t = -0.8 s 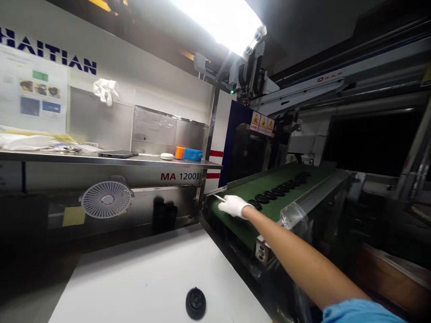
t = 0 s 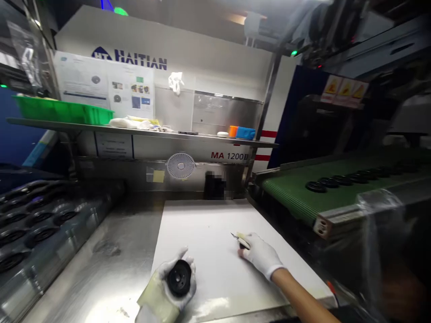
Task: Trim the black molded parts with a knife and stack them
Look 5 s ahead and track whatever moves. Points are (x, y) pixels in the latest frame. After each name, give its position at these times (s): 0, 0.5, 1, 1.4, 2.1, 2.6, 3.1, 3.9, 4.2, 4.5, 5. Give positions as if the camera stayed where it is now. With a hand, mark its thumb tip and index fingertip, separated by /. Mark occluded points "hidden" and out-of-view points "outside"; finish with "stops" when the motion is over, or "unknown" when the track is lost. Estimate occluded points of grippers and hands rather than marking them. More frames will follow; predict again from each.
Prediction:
slim metal utility knife: (238, 239) (209, 260) (199, 259) (206, 260) (192, 269) (187, 267) (188, 265) (183, 296) (192, 278) (195, 249) (188, 263)
black molded plastic disc: (243, 244) (259, 239) stops
black molded plastic disc: (178, 278) (181, 257) (181, 255) (193, 261) (183, 261) (181, 254) (179, 257) (177, 279) (180, 276) (189, 239) (177, 256)
left hand: (180, 258)/(183, 248) (183, 238)/(185, 234) (183, 234)/(185, 234) (193, 236)/(196, 234) (183, 243)/(185, 238) (181, 244)/(178, 235) (179, 238)/(178, 234) (172, 256)/(172, 242) (178, 252)/(184, 237) (187, 224)/(188, 222) (176, 236)/(176, 229)
right hand: (243, 247)/(240, 235) (211, 264)/(207, 269) (202, 261)/(195, 262) (209, 258)/(205, 267) (196, 271)/(195, 280) (190, 269)/(188, 279) (190, 266)/(189, 275) (188, 299)/(185, 309) (196, 282)/(191, 288) (198, 254)/(196, 263) (190, 267)/(189, 279)

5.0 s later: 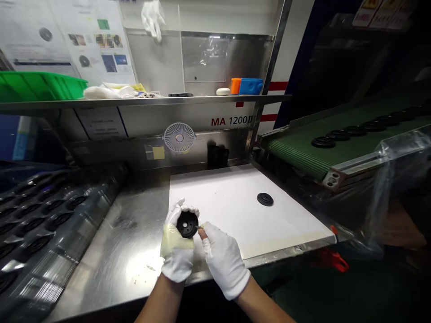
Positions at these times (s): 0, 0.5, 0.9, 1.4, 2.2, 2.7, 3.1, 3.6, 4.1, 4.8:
slim metal utility knife: (199, 228) (192, 233) (193, 242) (187, 232) (195, 212) (192, 214) (189, 216) (204, 218) (202, 207) (194, 207)
black molded plastic disc: (187, 224) (180, 230) (186, 231) (180, 221) (183, 210) (185, 205) (186, 204) (180, 207) (188, 207) (182, 213)
left hand: (183, 207)/(182, 200) (175, 213)/(181, 201) (181, 213)/(183, 201) (175, 206)/(177, 198) (182, 196)/(186, 192) (184, 193)/(186, 186) (184, 190)/(183, 187) (177, 194)/(178, 189) (193, 200)/(192, 197) (187, 208)/(187, 210)
right hand: (201, 231)/(201, 240) (195, 235)/(192, 239) (199, 244)/(196, 250) (192, 235)/(190, 242) (198, 217)/(196, 223) (197, 216)/(195, 222) (195, 218)/(193, 225) (194, 219)/(199, 224) (200, 210)/(195, 206) (196, 209)/(189, 203)

